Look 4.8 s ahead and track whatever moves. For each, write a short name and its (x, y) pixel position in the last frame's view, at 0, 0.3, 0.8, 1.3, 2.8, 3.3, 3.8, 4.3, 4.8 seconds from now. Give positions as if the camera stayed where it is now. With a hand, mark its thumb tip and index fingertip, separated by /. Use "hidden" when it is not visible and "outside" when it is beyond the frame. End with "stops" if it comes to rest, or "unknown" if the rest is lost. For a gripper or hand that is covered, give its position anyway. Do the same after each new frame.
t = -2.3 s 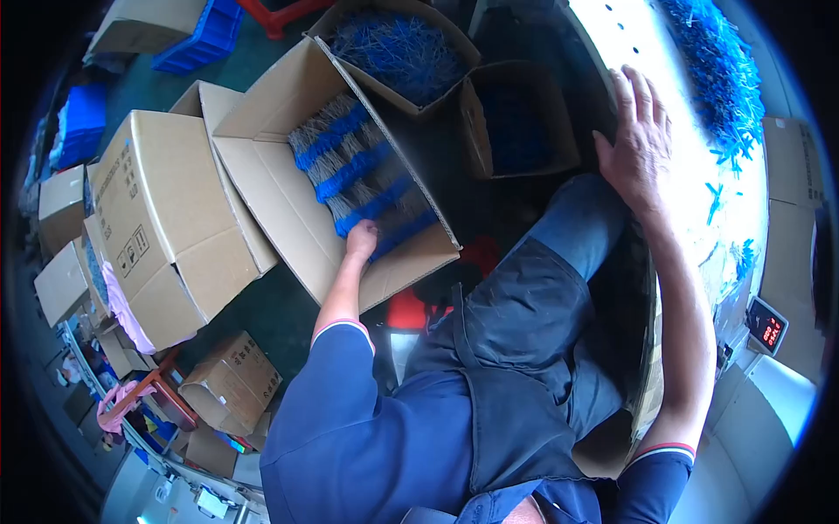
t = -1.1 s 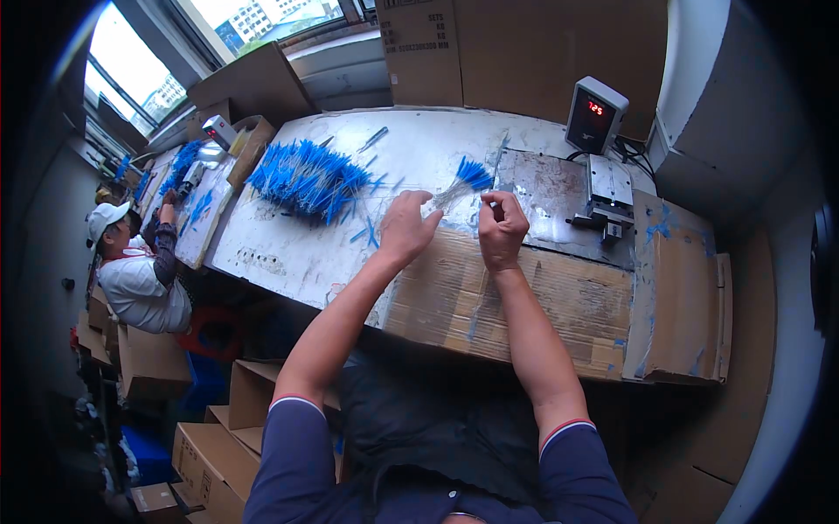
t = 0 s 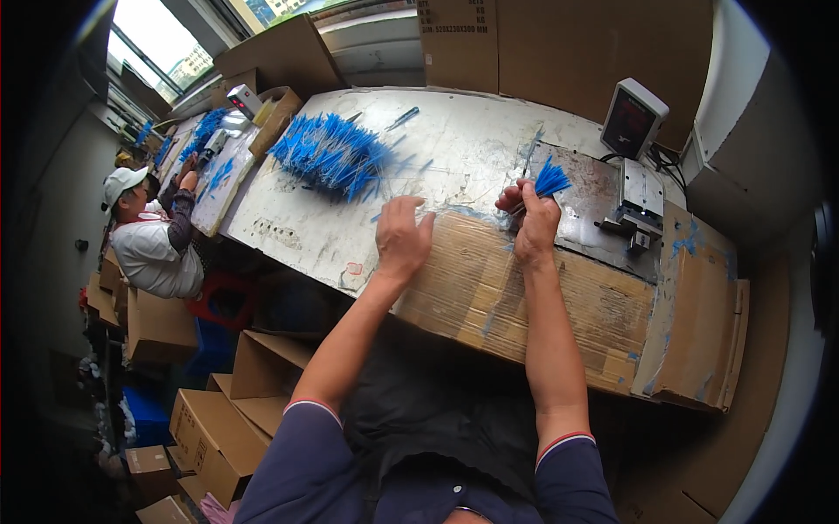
large bundle of blue-tipped metal wires: (540, 189) (520, 188) (487, 199) (462, 206) (524, 196) (519, 193) (513, 195) (480, 202) (513, 195)
left hand: (430, 216)/(420, 202) (390, 218)/(376, 210) (365, 231)/(368, 226) (436, 201)/(435, 180) (453, 204)/(448, 199) (406, 179)/(404, 171) (402, 184)/(405, 182) (449, 195)/(449, 191) (457, 191)/(456, 187)
right hand: (531, 183)/(519, 183) (506, 192)/(501, 187) (475, 202)/(467, 199) (457, 215)/(452, 205) (504, 191)/(502, 192) (498, 191)/(496, 188) (493, 196)/(488, 193) (477, 203)/(474, 198) (488, 194)/(486, 191)

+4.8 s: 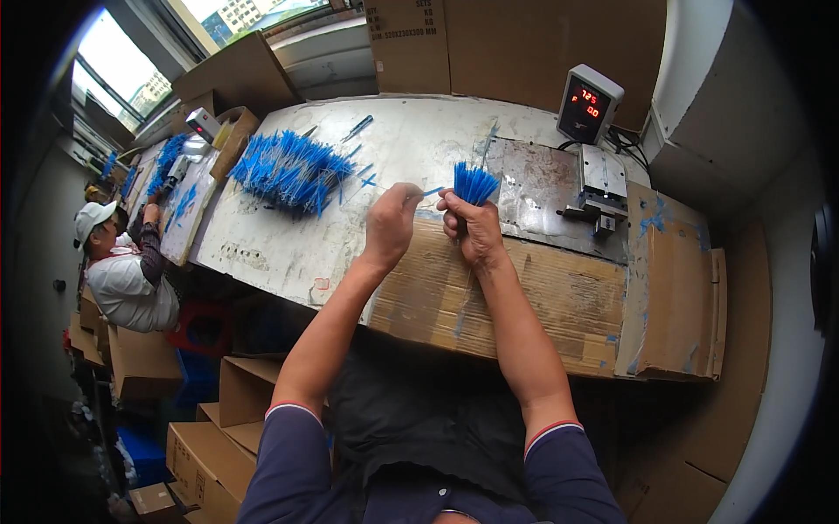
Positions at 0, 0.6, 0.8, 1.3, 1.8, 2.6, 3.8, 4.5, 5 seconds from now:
large bundle of blue-tipped metal wires: (472, 194) (468, 195) (454, 199) (464, 196) (448, 203) (445, 203) (454, 200) stops
left hand: (415, 196)/(414, 192) (433, 228)/(443, 220) (436, 239)/(451, 232) (356, 214)/(358, 204) (366, 216)/(367, 212) (428, 209)/(426, 206) (347, 186)/(345, 193) (421, 208)/(430, 213) (433, 213)/(432, 220)
right hand: (447, 196)/(444, 193) (448, 198)/(446, 197) (439, 203)/(438, 199) (446, 200)/(444, 197) (435, 202)/(434, 195) (432, 218)/(426, 209) (437, 204)/(433, 201) (445, 203)/(446, 199) (437, 209)/(440, 201)

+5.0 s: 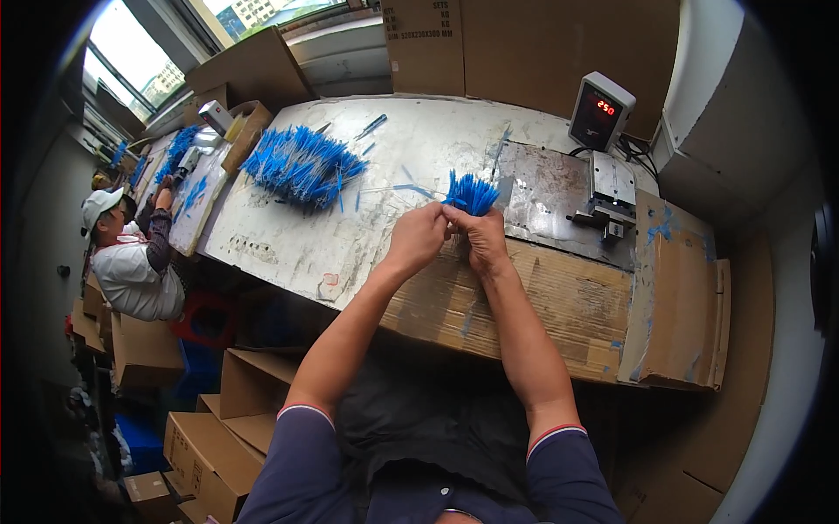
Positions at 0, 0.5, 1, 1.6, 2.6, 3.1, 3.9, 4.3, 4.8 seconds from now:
large bundle of blue-tipped metal wires: (469, 203) (483, 203) (482, 200) (503, 194) (487, 195) stops
left hand: (443, 213)/(442, 220) (444, 219)/(444, 219) (433, 215)/(436, 205) (395, 209)/(400, 211) (404, 207)/(406, 194) (411, 206)/(407, 204) (401, 205)/(403, 202) (457, 213)/(457, 214) (381, 188)/(378, 185)
right hand: (447, 209)/(451, 202) (462, 199)/(467, 192) (464, 198)/(462, 192) (487, 188)/(487, 180) (465, 196)/(465, 193) (461, 198)/(462, 196) (470, 196)/(471, 195) (463, 200)/(466, 195) (468, 195)/(469, 192)

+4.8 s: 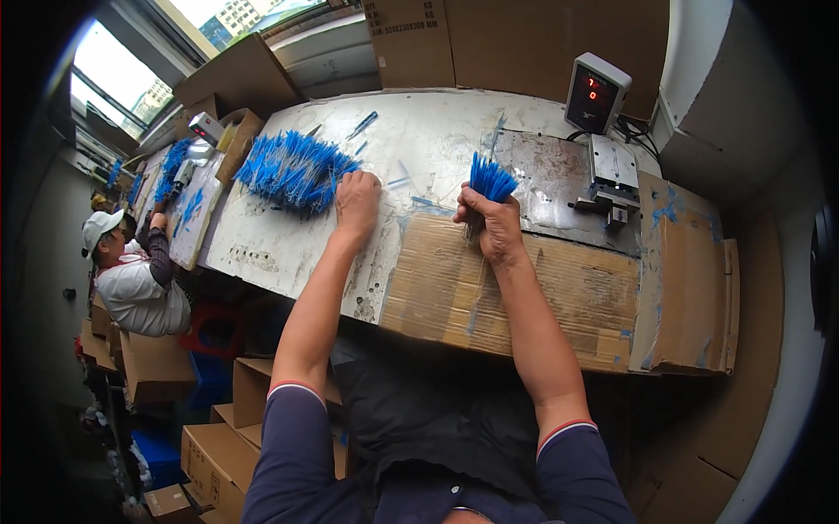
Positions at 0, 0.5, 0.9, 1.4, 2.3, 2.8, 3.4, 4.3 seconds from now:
large bundle of blue-tipped metal wires: (488, 191) (493, 188) (492, 187) (488, 189) (541, 183) (467, 196) (470, 199) (546, 212)
left hand: (378, 187)/(375, 184) (408, 169)/(404, 169) (423, 169)/(413, 168) (453, 187)/(446, 185) (464, 202)/(462, 189) (449, 187)/(451, 178) (429, 179)/(455, 173) (454, 248)/(441, 234)
right hand: (466, 188)/(467, 185) (472, 187)/(474, 183) (471, 186)/(473, 183) (468, 185)/(469, 182) (531, 166)/(526, 166) (451, 200)/(450, 194) (450, 207)/(450, 197) (520, 212)/(517, 202)

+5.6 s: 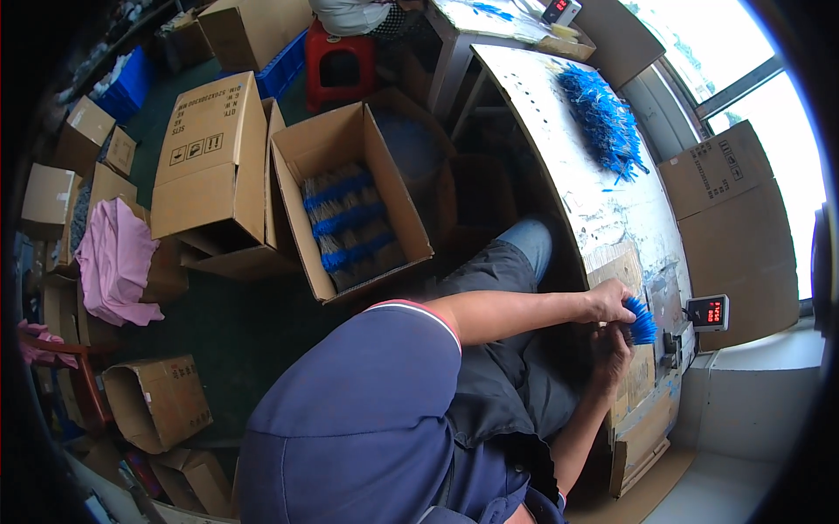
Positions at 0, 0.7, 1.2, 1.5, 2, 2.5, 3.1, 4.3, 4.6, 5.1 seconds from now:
large bundle of blue-tipped metal wires: (631, 324) (645, 348) (663, 384) stops
left hand: (634, 319)/(637, 317) (648, 335)/(647, 332) (673, 295)/(668, 300) (682, 301)/(678, 305) (678, 306)/(674, 310) (681, 307)/(678, 307) (666, 336)/(665, 333) (670, 333)/(671, 329) (664, 338)/(665, 334) (661, 339)/(662, 336)
right hand: (617, 324)/(619, 314) (634, 339)/(633, 336) (657, 370)/(656, 375) (657, 369)/(655, 375) (656, 365)/(655, 368) (656, 365)/(656, 369) (662, 366)/(659, 367) (663, 362)/(660, 365) (664, 366)/(662, 367) (659, 368)/(658, 370)

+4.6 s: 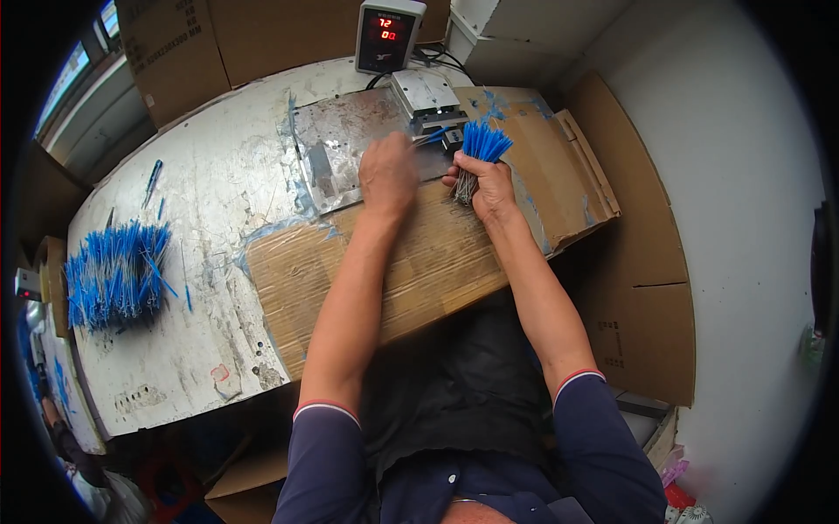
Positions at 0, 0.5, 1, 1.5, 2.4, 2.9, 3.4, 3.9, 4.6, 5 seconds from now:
large bundle of blue-tipped metal wires: (480, 153) (478, 161) (459, 164) (475, 151) (481, 161) (473, 152) (470, 148) (479, 161) (473, 153) (472, 153)
small bunch of blue-tipped metal wires: (422, 140) (429, 138) (445, 126) (408, 110) (430, 138) (420, 130) (417, 122) (431, 136) (409, 123) (423, 126)
left hand: (410, 148)/(404, 146) (412, 150)/(407, 148) (426, 142)/(422, 141) (396, 135)/(390, 134) (415, 148)/(411, 147) (402, 148)/(400, 146) (402, 137)/(397, 134) (411, 148)/(407, 146) (392, 139)/(387, 138) (405, 141)/(401, 140)
right hand: (458, 153)/(459, 155) (459, 165)/(461, 163) (444, 171)/(445, 172) (448, 155)/(454, 158) (456, 165)/(462, 163) (450, 162)/(456, 164) (447, 152)/(453, 156) (455, 166)/(458, 170) (451, 160)/(452, 164) (451, 153)/(452, 158)

